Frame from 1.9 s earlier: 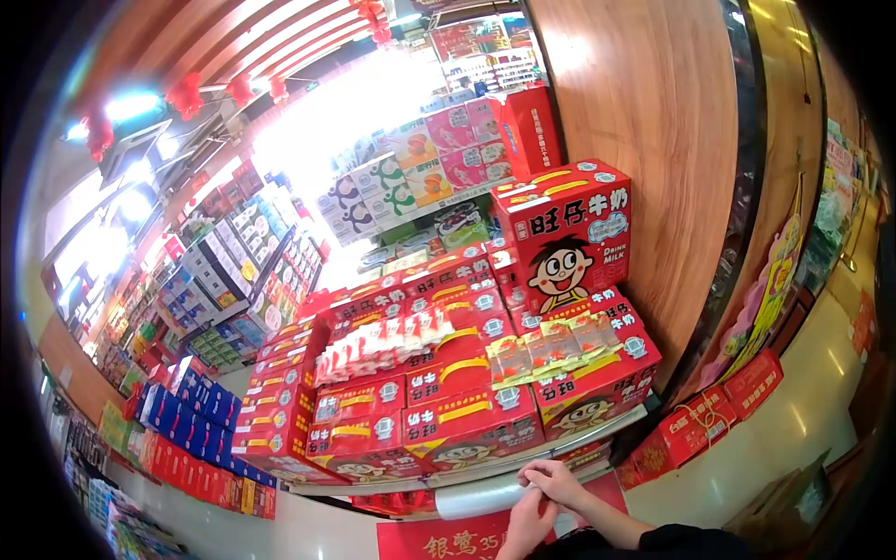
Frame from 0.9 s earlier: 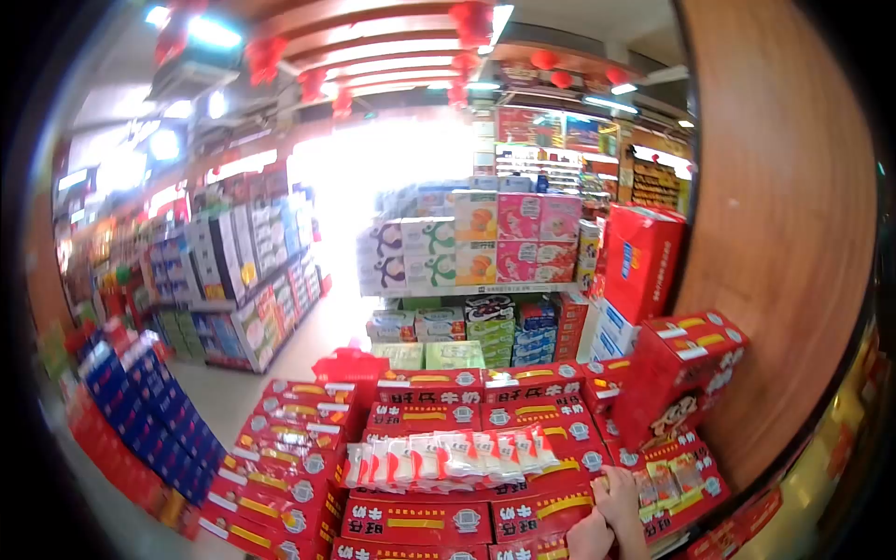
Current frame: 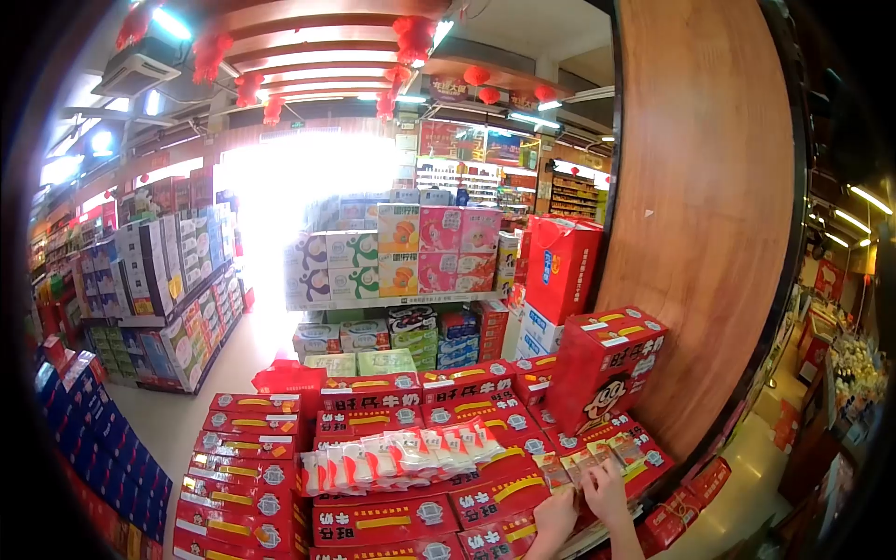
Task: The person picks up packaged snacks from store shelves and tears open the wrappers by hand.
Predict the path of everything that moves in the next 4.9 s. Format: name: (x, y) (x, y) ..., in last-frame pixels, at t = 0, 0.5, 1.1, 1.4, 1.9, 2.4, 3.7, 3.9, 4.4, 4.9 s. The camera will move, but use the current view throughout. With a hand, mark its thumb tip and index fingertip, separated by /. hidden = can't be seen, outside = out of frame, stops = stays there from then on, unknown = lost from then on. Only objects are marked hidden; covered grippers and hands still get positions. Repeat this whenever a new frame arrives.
yellow-edged clear snack packet: (577, 468) (626, 530) outside outside hidden hidden hidden hidden hidden hidden
left hand: (574, 498)/(572, 493) (629, 537)/(621, 524) outside outside unknown
right hand: (584, 476)/(589, 476) (664, 520)/(656, 525) outside outside unknown

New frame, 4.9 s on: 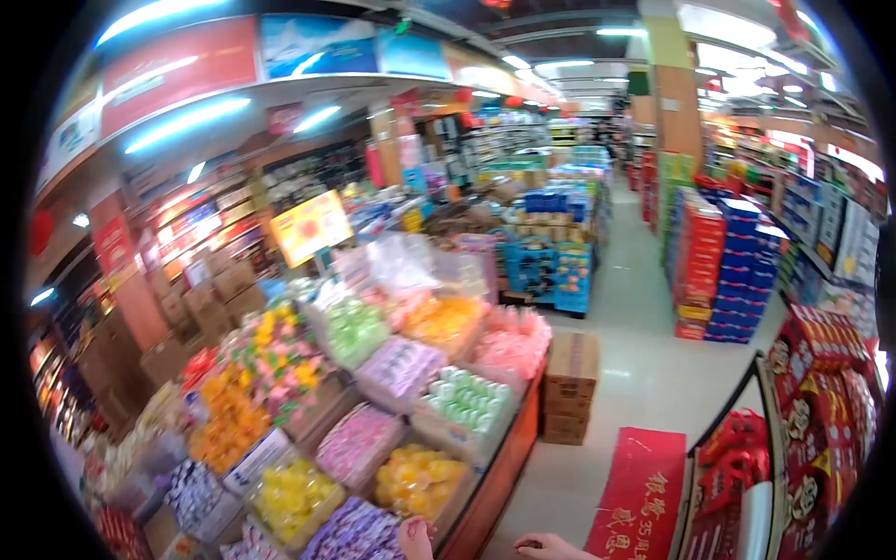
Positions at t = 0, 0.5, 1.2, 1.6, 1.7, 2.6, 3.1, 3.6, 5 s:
left hand: (420, 520)/(421, 520) (569, 456)/(572, 454) (610, 371)/(614, 373) (636, 370)/(639, 372) (642, 372)/(645, 375) (754, 426)/(754, 431) (786, 457)/(785, 460) unknown
right hand: (519, 550)/(515, 546) (613, 509)/(609, 507) (627, 421)/(624, 420) (649, 419)/(646, 419) (656, 413)/(653, 413) (762, 446)/(759, 446) (793, 460)/(792, 459) unknown

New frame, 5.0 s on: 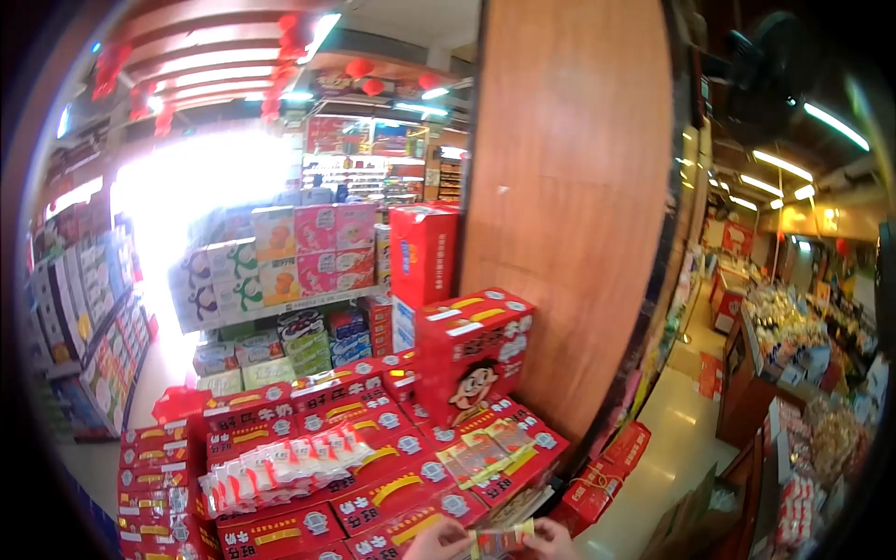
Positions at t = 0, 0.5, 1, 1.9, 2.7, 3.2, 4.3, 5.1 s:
yellow-edged clear snack packet: (501, 539) (629, 548) (663, 542) (730, 517) outside hidden hidden hidden
left hand: (473, 538)/(465, 535) (639, 546)/(629, 557) (668, 528)/(663, 532) (730, 509)/(732, 508) (776, 555)/(775, 554) unknown
right hand: (521, 538)/(518, 531) (648, 550)/(646, 544) (682, 546)/(680, 543) (738, 508)/(737, 509) outside unknown

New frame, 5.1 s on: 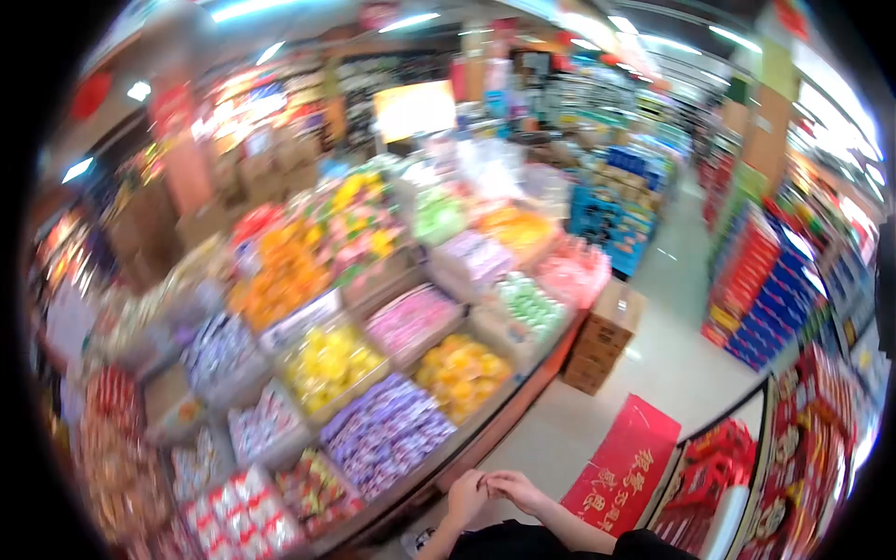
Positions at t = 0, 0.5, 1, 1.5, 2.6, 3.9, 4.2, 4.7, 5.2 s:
yellow-edged clear snack packet: hidden hidden hidden hidden hidden hidden (759, 479) (597, 475) (460, 449)
left hand: (485, 482)/(486, 477) (586, 503)/(590, 505) (654, 466)/(655, 469) (688, 450)/(689, 453) unknown
right hand: (490, 482)/(483, 481) (612, 500)/(605, 498) (669, 477)/(662, 478) (716, 483)/(710, 483) unknown

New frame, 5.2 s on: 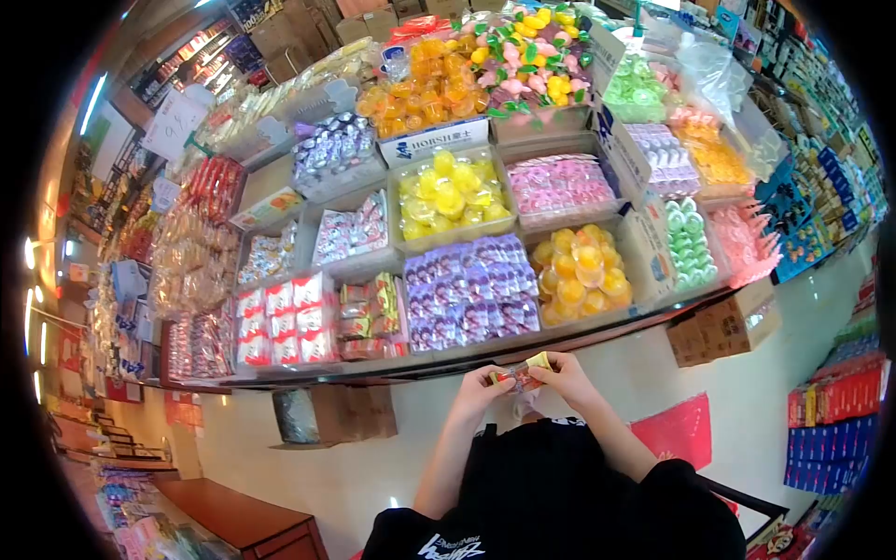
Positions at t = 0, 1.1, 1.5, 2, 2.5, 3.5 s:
yellow-edged clear snack packet: (519, 374) (368, 310) (353, 312) (341, 317) hidden hidden
left hand: (513, 380)/(512, 375) (372, 319)/(359, 314) (377, 332)/(374, 324) (409, 341)/(408, 337) (560, 478)/(563, 468) outside
right hand: (533, 370)/(526, 369) (388, 318)/(394, 312) (381, 318)/(391, 307) (419, 339)/(422, 334) (570, 462)/(571, 448) outside

